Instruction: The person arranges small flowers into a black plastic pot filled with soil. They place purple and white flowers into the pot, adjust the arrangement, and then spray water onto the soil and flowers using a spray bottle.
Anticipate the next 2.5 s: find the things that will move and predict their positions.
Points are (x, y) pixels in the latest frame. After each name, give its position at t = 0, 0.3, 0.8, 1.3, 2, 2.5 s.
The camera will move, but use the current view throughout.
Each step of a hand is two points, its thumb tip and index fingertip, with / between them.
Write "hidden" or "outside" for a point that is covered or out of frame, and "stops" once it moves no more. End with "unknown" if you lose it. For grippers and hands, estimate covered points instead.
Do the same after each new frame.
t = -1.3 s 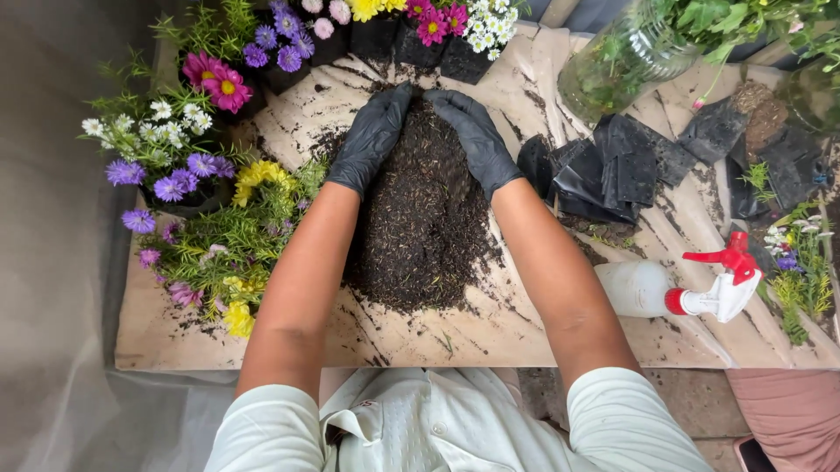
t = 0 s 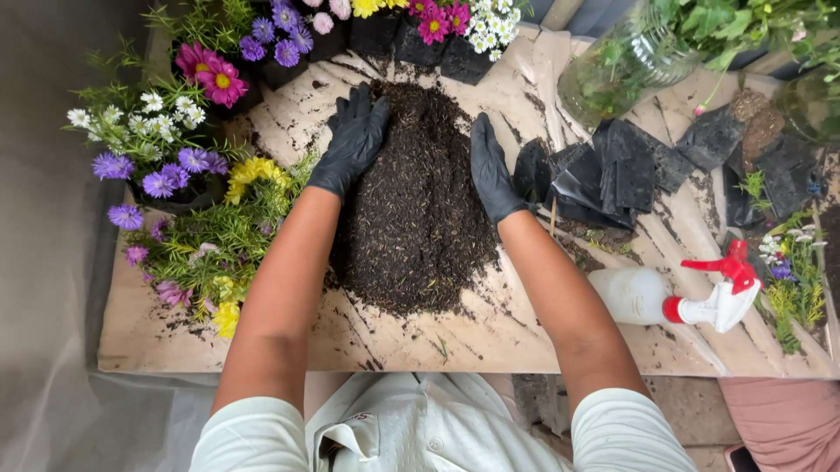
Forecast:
pile of dark potting soil: (412, 207) (414, 214) (415, 216) (408, 223) stops
left hand: (384, 105)/(367, 86) (406, 98)/(397, 79) (401, 103)/(407, 81) (407, 137)/(414, 110) (401, 185)/(407, 152) (400, 182)/(400, 161)
right hand: (504, 150)/(481, 121) (444, 97)/(443, 81) (437, 89)/(440, 84) (413, 133)/(403, 124) (414, 203)/(408, 170) (436, 200)/(407, 171)

